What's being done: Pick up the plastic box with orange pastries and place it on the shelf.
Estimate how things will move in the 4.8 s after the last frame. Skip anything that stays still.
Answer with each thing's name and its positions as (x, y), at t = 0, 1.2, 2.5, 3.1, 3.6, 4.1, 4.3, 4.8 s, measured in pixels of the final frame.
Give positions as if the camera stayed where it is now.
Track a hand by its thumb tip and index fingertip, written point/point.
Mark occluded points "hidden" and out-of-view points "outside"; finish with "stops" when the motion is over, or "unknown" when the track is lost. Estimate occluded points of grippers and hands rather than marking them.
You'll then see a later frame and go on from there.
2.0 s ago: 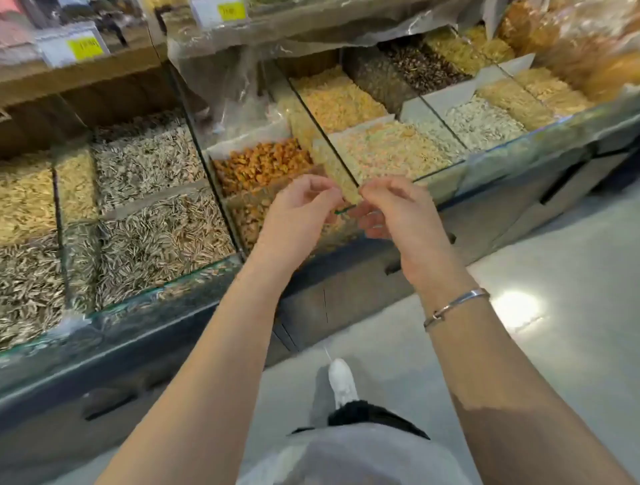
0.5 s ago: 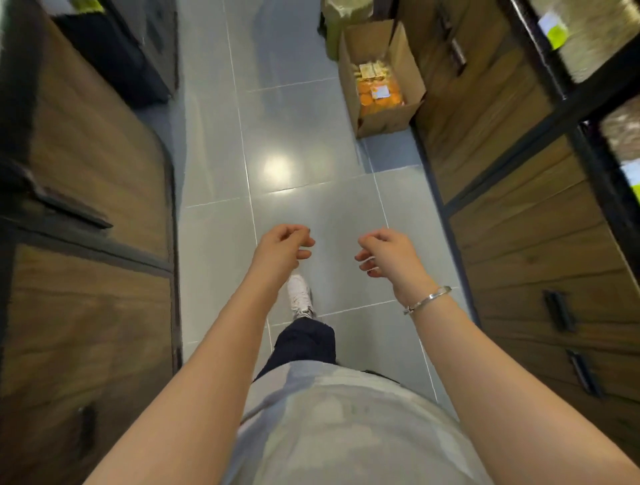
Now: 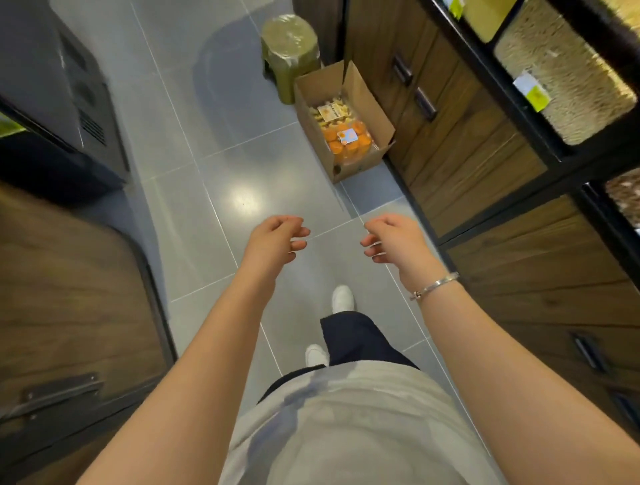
open cardboard box: (343, 122) (343, 122) (337, 119) (331, 114) (314, 78) (300, 125) (297, 173) (272, 369)
plastic box of orange pastries: (348, 140) (348, 140) (346, 140) (341, 136) (328, 105) (332, 148) (330, 185) (312, 334)
plastic box of yellow pastries: (331, 112) (331, 112) (331, 109) (324, 105) (296, 67) (266, 123) (254, 178) (237, 398)
left hand: (299, 219)/(305, 220) outside (321, 121)/(312, 130) (303, 117)/(300, 127) (275, 87)/(274, 101) (279, 168)/(285, 180) (290, 233)/(299, 239) (335, 431)/(342, 426)
right hand: (368, 227)/(366, 229) (340, 3)/(345, 8) (366, 104)/(371, 108) (362, 96)/(368, 104) (347, 49)/(355, 56) (322, 73)/(325, 79) (304, 113)/(307, 118) (234, 303)/(239, 295)

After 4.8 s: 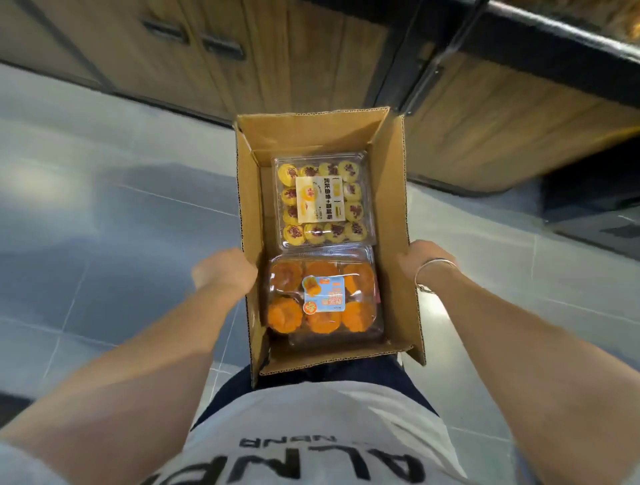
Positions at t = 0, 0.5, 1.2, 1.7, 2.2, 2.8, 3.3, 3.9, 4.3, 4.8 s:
open cardboard box: (325, 245) (209, 135) (39, 68) (14, 78) (68, 129) (61, 131) stops
plastic box of orange pastries: (321, 295) (241, 192) (105, 111) (66, 110) (109, 144) (98, 141) (133, 159) (135, 157) (106, 140) (13, 64)
plastic box of yellow pastries: (322, 201) (198, 105) (27, 62) (5, 74) (59, 130) (67, 143) stops
left hand: (240, 260)/(238, 266) (137, 184)/(146, 196) (16, 143)/(33, 154) outside/(1, 149) (61, 171)/(69, 179) (74, 138)/(73, 139) (113, 151)/(106, 162) (108, 148)/(105, 161) (86, 132)/(98, 147) outside/(6, 87)
right hand: (405, 254)/(406, 262) (288, 112)/(296, 119) (88, 19)/(105, 26) (57, 35)/(72, 41) (96, 97)/(106, 98) (92, 125)/(91, 121) (117, 138)/(151, 157) (137, 140)/(155, 160) (105, 120)/(119, 131) outside/(33, 51)

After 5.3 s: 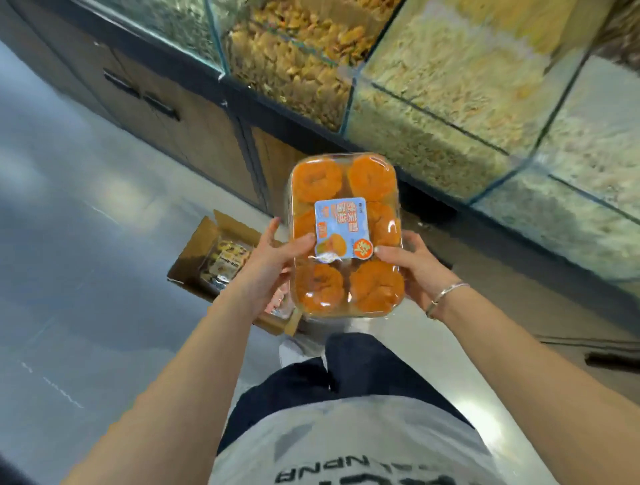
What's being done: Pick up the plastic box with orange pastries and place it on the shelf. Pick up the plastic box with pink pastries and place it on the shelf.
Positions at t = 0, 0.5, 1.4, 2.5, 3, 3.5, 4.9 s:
plastic box of orange pastries: (345, 235) outside outside outside outside outside outside
left hand: (315, 238)/(283, 217) outside/(556, 130) outside outside outside outside outside
right hand: (365, 245)/(385, 232) outside outside outside outside outside outside

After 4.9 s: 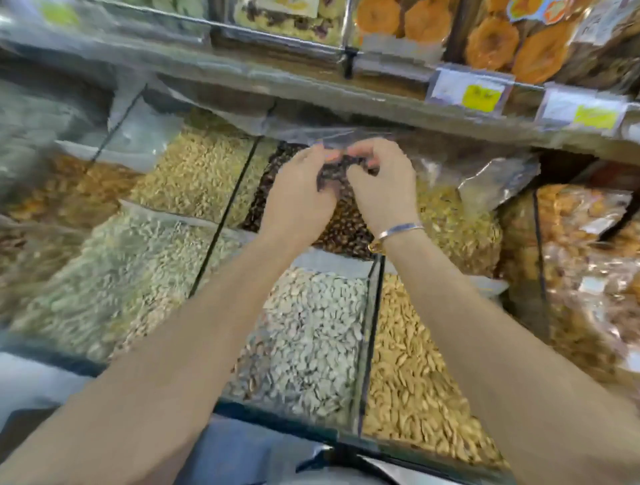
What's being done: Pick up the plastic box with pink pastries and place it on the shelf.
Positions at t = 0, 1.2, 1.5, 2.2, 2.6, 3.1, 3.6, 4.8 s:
plastic box of pink pastries: hidden (101, 476) (101, 476) (115, 472) (106, 478) outside outside outside
left hand: (332, 184)/(334, 158) outside outside outside outside outside outside outside
right hand: (353, 170)/(346, 154) outside (25, 473)/(27, 480) (119, 457)/(142, 434) (118, 452)/(126, 440) (22, 442)/(28, 456) outside outside

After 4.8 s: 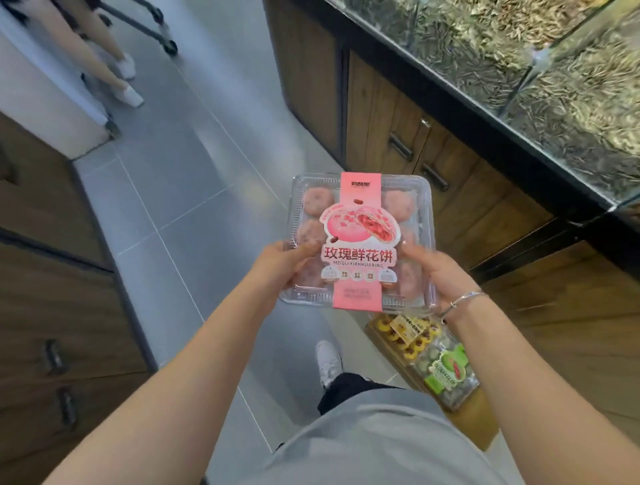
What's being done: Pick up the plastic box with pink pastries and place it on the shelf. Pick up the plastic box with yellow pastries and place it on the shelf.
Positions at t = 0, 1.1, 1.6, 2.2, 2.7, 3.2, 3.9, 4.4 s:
plastic box of pink pastries: (360, 242) outside outside outside outside outside outside hidden
left hand: (322, 242)/(318, 253) outside outside outside outside outside outside (514, 53)/(531, 56)
right hand: (392, 245)/(385, 251) outside outside outside outside outside outside (468, 110)/(481, 105)

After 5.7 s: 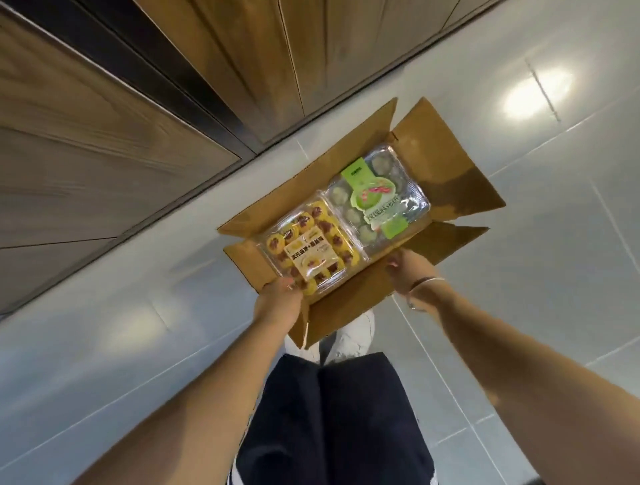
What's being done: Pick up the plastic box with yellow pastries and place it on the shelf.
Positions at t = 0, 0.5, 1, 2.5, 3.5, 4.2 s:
plastic box of yellow pastries: (308, 250) (307, 248) (320, 244) hidden hidden hidden
left hand: (297, 287)/(299, 283) (298, 270)/(292, 273) (314, 259)/(282, 257) unknown
right hand: (391, 267)/(383, 262) (332, 242)/(348, 230) (359, 226)/(360, 228) unknown

